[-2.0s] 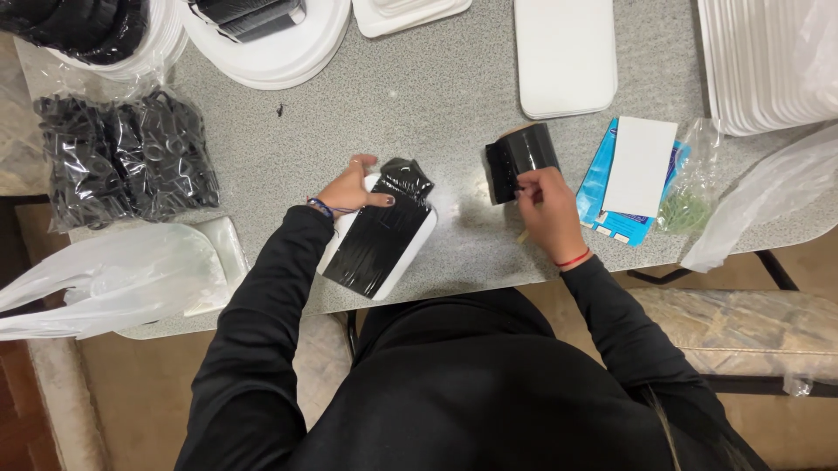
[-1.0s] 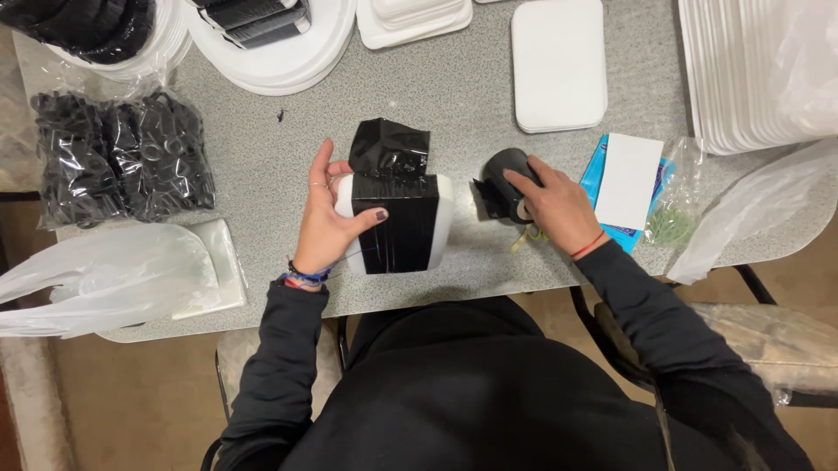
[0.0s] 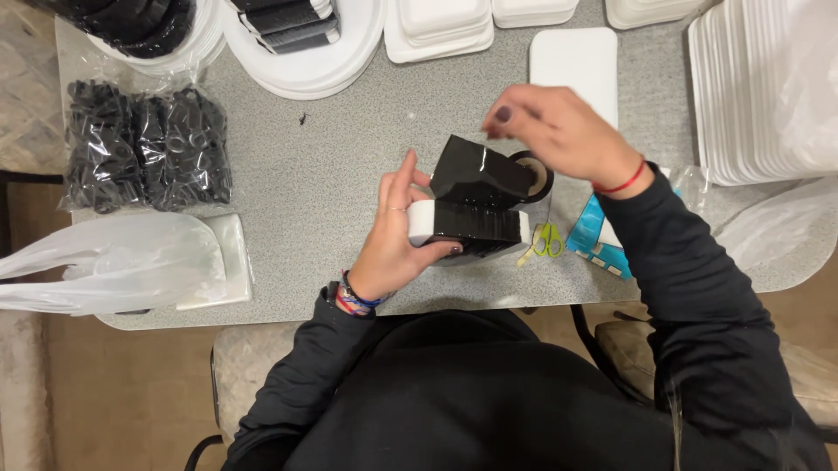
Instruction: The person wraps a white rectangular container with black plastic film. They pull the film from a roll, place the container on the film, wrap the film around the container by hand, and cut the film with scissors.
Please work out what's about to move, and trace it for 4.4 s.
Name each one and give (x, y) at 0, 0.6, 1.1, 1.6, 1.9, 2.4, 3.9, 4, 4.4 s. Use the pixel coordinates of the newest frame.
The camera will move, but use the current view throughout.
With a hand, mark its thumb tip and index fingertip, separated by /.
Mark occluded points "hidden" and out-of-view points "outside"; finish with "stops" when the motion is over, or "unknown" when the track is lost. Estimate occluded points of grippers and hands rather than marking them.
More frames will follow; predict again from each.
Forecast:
white foam container wrapped in black film: (469, 228) (470, 239) (460, 235) (452, 262) (448, 265) stops
left hand: (458, 249)/(410, 151) (463, 251)/(420, 150) (456, 204)/(429, 132) (445, 210)/(437, 170) (440, 218)/(434, 177) (404, 149)/(431, 170) (435, 204)/(441, 182) (435, 211)/(442, 181) (427, 213)/(442, 177)
right hand: (499, 107)/(488, 118) (437, 149)/(460, 149) (422, 119)/(437, 118) (407, 211)/(440, 195) (405, 228)/(429, 208) (396, 218)/(430, 202) (452, 202)/(462, 184) (455, 213)/(461, 182) (478, 193)/(454, 172)

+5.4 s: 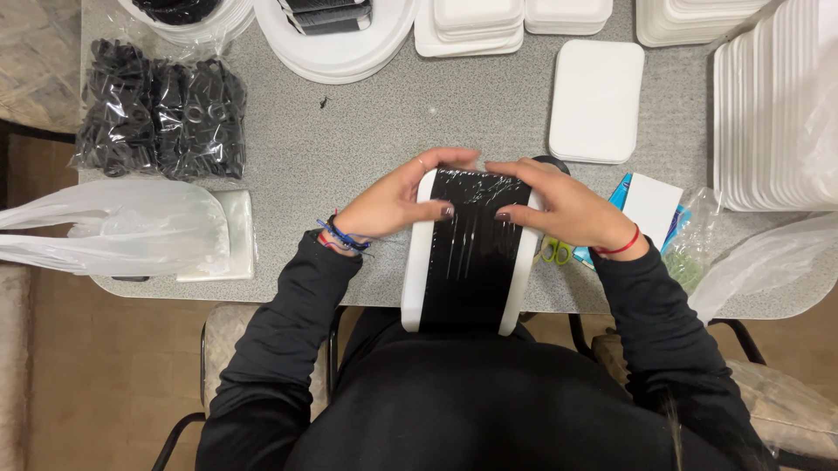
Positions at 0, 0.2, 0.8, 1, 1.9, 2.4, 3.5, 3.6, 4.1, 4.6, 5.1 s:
white foam container wrapped in black film: (471, 250) (485, 191) (382, 148) (395, 171) (413, 179) stops
roll of black plastic film: (546, 177) (546, 177) (546, 177) (537, 185) (500, 206) (481, 196) (465, 206) (468, 205) (484, 207) (458, 212) (425, 230)
left hand: (453, 210)/(476, 162) (407, 223)/(405, 148) (348, 190)/(333, 164) (364, 205)/(353, 184) (480, 275)/(455, 192) (447, 230)/(489, 220) (478, 220)/(461, 181) (480, 219)/(439, 168) (494, 224)/(439, 166) (413, 202)/(442, 194) (374, 203)/(427, 203)
right hand: (501, 216)/(485, 169) (541, 166)/(532, 129) (547, 183)/(601, 121) (528, 219)/(574, 149) (529, 230)/(511, 185) (561, 199)/(482, 193) (528, 174)/(485, 190) (527, 172)/(487, 191) (508, 170)/(486, 182) (533, 166)/(524, 193) (550, 166)/(553, 195)

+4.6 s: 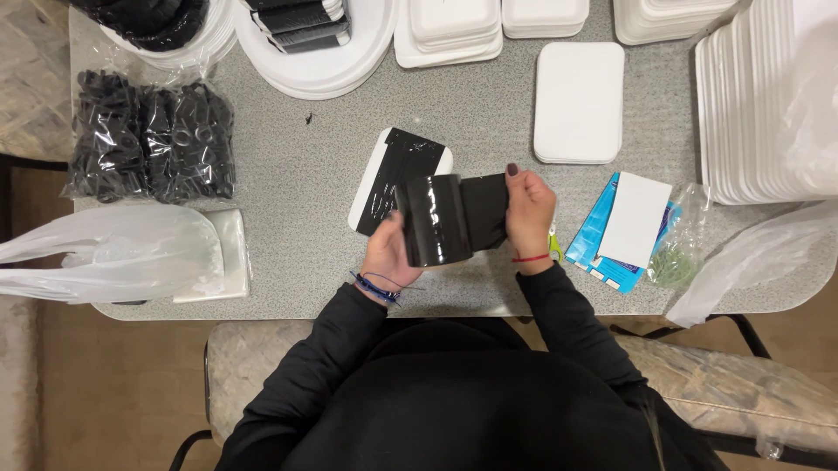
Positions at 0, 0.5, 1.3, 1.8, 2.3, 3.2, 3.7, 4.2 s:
white foam container wrapped in black film: (399, 184) (399, 184) (399, 184) (399, 184) (399, 184) (408, 194) (528, 180) (610, 240)
roll of black plastic film: (435, 220) (410, 239) (356, 253) (324, 259) (214, 142) (103, 92) (315, 123) (496, 125)
left hand: (395, 211)/(426, 201) (359, 212)/(412, 209) (314, 228)/(364, 226) (285, 236)/(319, 235) (170, 120)/(214, 117) (99, 69)/(141, 61) (336, 140)/(325, 88) (531, 136)/(489, 99)
right hand: (514, 167)/(508, 195) (531, 167)/(536, 196) (566, 171)/(563, 197) (572, 194)/(566, 218) (497, 191)/(479, 202) (417, 193)/(447, 134) (550, 187)/(582, 154) (630, 262)/(676, 243)

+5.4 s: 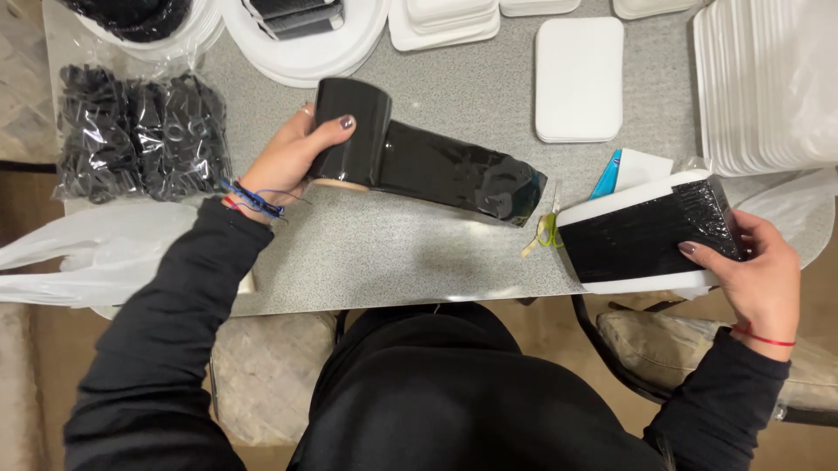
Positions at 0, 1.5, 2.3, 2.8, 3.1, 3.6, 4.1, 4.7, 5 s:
white foam container wrapped in black film: (647, 235) (440, 168) (429, 164) (427, 166) (428, 166) (428, 167) (429, 168) (428, 167) (423, 158)
roll of black plastic film: (350, 133) (351, 196) stops
left hand: (346, 122)/(354, 110) (362, 195)/(347, 174) stops
right hand: (688, 247)/(722, 222) (462, 141)/(443, 117) (443, 137)/(432, 122) (437, 138)/(427, 126) (436, 139)/(427, 126) (437, 140)/(428, 126) (438, 143)/(430, 125) (433, 138)/(431, 111) (389, 197)/(408, 136)

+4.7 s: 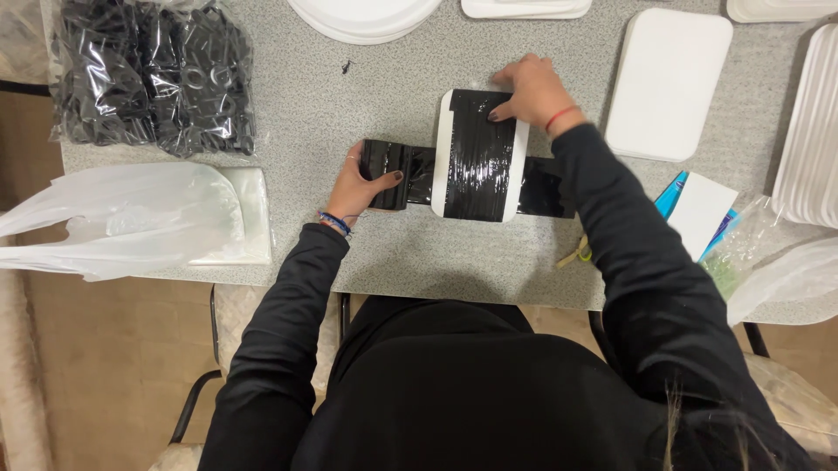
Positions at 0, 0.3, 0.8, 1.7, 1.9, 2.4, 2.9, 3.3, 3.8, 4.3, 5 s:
roll of black plastic film: (384, 174) (384, 173) (386, 171) (383, 168) (379, 167) (338, 162) (321, 159) (308, 157) (311, 155) (319, 160) (319, 160)
left hand: (398, 176)/(378, 143) (398, 175)/(377, 143) (401, 173)/(376, 141) (398, 170)/(381, 147) (391, 170)/(377, 143) (298, 165)/(286, 134) (317, 190)/(320, 155) (315, 182)/(307, 149) (330, 179)/(317, 135) (380, 184)/(359, 137) (617, 175)/(620, 171)
right hand: (492, 120)/(494, 82) (434, 190)/(471, 124) (432, 190)/(467, 132) (431, 187)/(465, 131) unknown

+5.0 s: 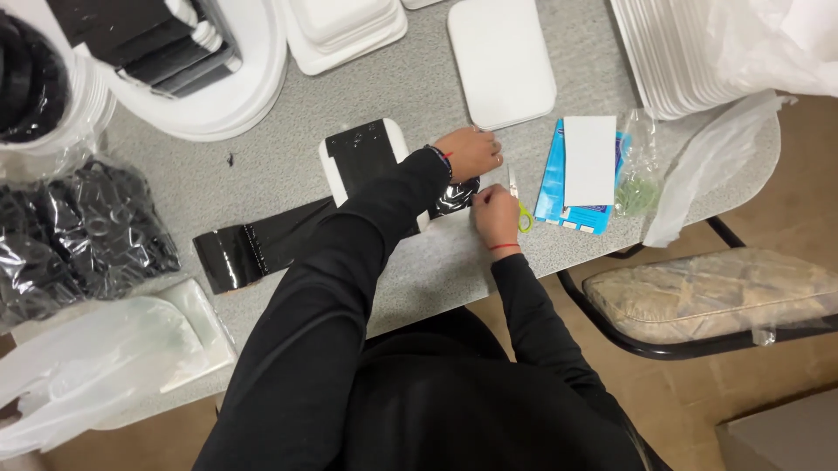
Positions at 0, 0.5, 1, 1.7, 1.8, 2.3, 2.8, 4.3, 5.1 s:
left hand: (487, 163)/(490, 158) (477, 173)/(477, 174) (471, 170)/(481, 168) (468, 154)/(478, 160) (468, 153)/(477, 161) (468, 158)/(477, 159) (394, 236)/(381, 190) (403, 239)/(394, 196) (408, 240)/(377, 187)
right hand: (478, 192)/(483, 197) (476, 194)/(483, 196) (481, 190)/(477, 181) (486, 195)/(491, 185) (489, 195)/(491, 185) (458, 170)/(468, 167) (460, 168)/(459, 173) (398, 193)/(404, 189) (405, 186)/(408, 178)

